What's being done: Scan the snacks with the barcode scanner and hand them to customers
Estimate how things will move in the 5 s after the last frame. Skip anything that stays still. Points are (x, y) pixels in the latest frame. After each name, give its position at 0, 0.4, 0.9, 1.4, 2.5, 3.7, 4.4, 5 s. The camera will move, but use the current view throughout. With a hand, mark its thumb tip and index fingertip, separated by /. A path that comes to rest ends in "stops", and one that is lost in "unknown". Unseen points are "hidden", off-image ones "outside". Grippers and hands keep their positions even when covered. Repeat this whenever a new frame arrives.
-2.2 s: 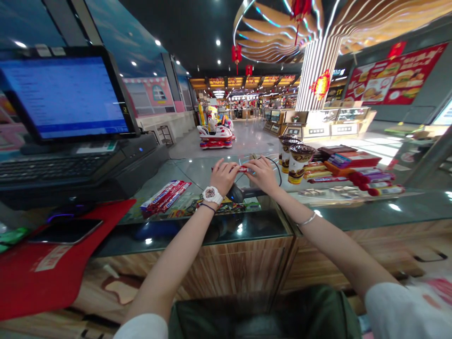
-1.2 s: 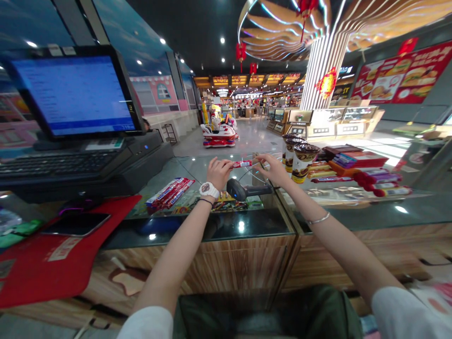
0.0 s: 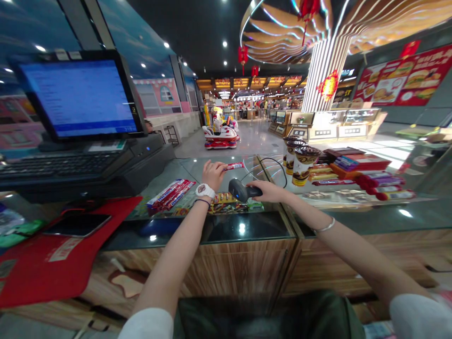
black handheld barcode scanner: (246, 191) (261, 162) (257, 167) (257, 168) (244, 193) stops
long red candy stick pack: (227, 167) (224, 166) (223, 168) (222, 168) (227, 166) (318, 181) (341, 180) (334, 183)
left hand: (225, 171)/(229, 168) (223, 170)/(226, 167) (222, 171)/(225, 169) (222, 171)/(225, 168) (226, 170)/(229, 167) (303, 187)/(316, 183) (330, 187)/(335, 189) (325, 190)/(333, 189)
right hand: (254, 198)/(245, 187) (259, 172)/(258, 169) (258, 174)/(259, 175) (257, 175)/(257, 173) (248, 200)/(242, 190) (333, 186)/(322, 177) (356, 185)/(349, 183) (350, 189)/(343, 185)

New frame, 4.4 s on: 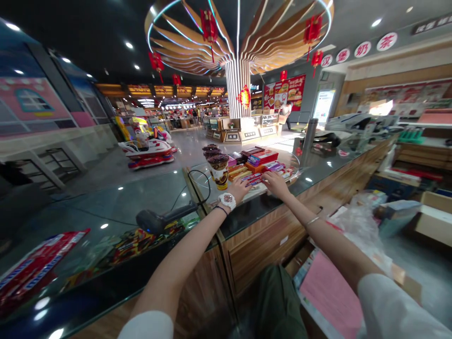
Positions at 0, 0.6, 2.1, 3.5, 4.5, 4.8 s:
left hand: (247, 188)/(252, 189) (245, 192)/(251, 189) (249, 192)/(247, 183) (116, 258)/(113, 236) (54, 285)/(58, 269) (55, 287)/(65, 275)
right hand: (263, 181)/(260, 180) (262, 185)/(257, 183) (257, 186)/(256, 179) (144, 246)/(127, 230) (87, 268)/(61, 262) (89, 269)/(67, 264)

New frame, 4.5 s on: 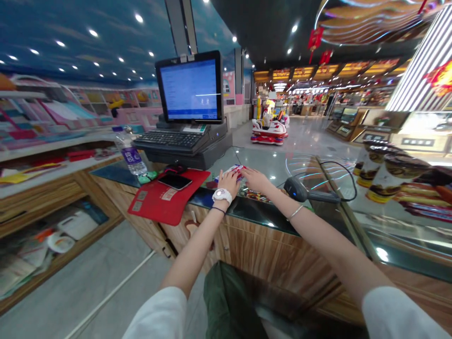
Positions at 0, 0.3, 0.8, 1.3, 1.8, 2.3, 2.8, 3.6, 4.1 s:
long red candy stick pack: (236, 173) (236, 173) (237, 174) (250, 170) (280, 164) (307, 158) (301, 160) stops
left hand: (239, 181)/(239, 174) (239, 182)/(240, 179) (237, 181)/(240, 179) (243, 175)/(248, 172) (273, 168)/(276, 167) (300, 162)/(305, 161) (292, 162)/(299, 163) (294, 164)/(303, 162) (291, 164)/(304, 160)
right hand: (247, 183)/(239, 172) (248, 183)/(240, 174) (248, 183)/(240, 175) (259, 174)/(255, 169) (290, 166)/(287, 165) (312, 160)/(310, 159) (306, 164)/(304, 158) (311, 162)/(307, 157) (308, 164)/(308, 155)

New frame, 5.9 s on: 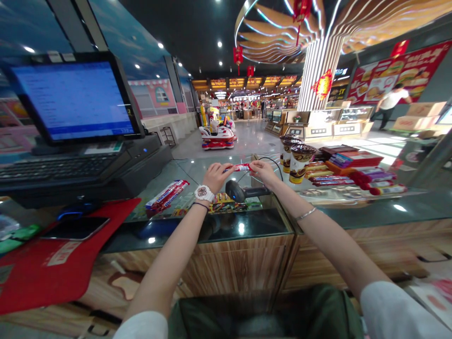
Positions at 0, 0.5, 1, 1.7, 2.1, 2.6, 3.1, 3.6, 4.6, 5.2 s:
black handheld barcode scanner: (244, 192) (244, 192) (244, 192) (244, 192) (242, 191) (249, 172) (251, 170) (250, 171) (242, 191) (246, 184)
long red candy stick pack: (235, 168) (236, 166) (227, 164) (226, 165) (224, 165) (218, 164) (214, 166) (215, 166) (226, 168) (264, 172)
left hand: (226, 172)/(236, 168) (226, 173)/(235, 167) (217, 170)/(227, 164) (217, 170)/(226, 165) (216, 170)/(224, 165) (213, 171)/(219, 164) (210, 172)/(215, 166) (210, 172)/(215, 166) (218, 173)/(229, 167) (253, 177)/(262, 174)
right hand: (248, 165)/(250, 166) (247, 168)/(249, 162) (252, 167)/(252, 161) (249, 203)/(241, 190) (249, 198)/(241, 189) (247, 181)/(248, 174) (247, 178)/(250, 173) (247, 179)/(250, 173) (244, 198)/(239, 188) (275, 177)/(269, 170)

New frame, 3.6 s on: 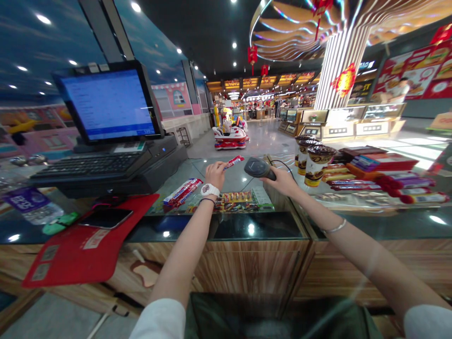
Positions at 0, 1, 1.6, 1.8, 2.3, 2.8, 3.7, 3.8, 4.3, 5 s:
black handheld barcode scanner: (263, 170) (254, 190) stops
long red candy stick pack: (227, 165) (239, 167) (279, 172) (299, 179) (351, 177) (360, 177) (358, 182) (358, 182) (356, 180) (355, 184)
left hand: (223, 171)/(228, 165) (231, 172)/(241, 167) (266, 177)/(276, 174) (289, 183)/(298, 181) (333, 192)/(349, 188) (347, 197)/(357, 192) (349, 199)/(350, 195) (348, 198)/(349, 195) (347, 197)/(347, 192) (350, 198)/(346, 189)
right hand: (260, 179)/(263, 173) (256, 198)/(251, 187) (289, 178)/(283, 170) (302, 184)/(294, 178) (356, 189)/(346, 182) (376, 187)/(366, 184) (373, 191)/(361, 187) (372, 191)/(360, 187) (370, 192)/(359, 183) (369, 193)/(357, 186)

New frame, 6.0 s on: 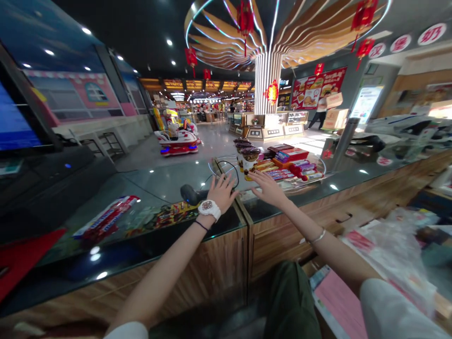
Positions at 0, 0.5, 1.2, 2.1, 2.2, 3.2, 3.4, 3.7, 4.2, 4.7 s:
long red candy stick pack: (108, 218) (108, 218) (108, 218) (114, 224) (114, 223) (167, 190) (187, 184) (204, 174) stops
left hand: (238, 191)/(237, 180) (174, 208)/(172, 195) (116, 225)/(112, 214) (114, 232)/(113, 226) (112, 233)/(111, 225) (156, 199)/(161, 192) (177, 189)/(181, 183) (199, 178)/(200, 171) (203, 180)/(206, 175) (199, 179)/(202, 174)
right hand: (251, 188)/(246, 175) (185, 207)/(173, 189) (132, 217)/(115, 209) (132, 226)/(115, 219) (131, 227)/(114, 218) (182, 190)/(174, 183) (196, 185)/(191, 180) (212, 175)/(209, 172) (210, 179)/(206, 175) (212, 177)/(209, 170)

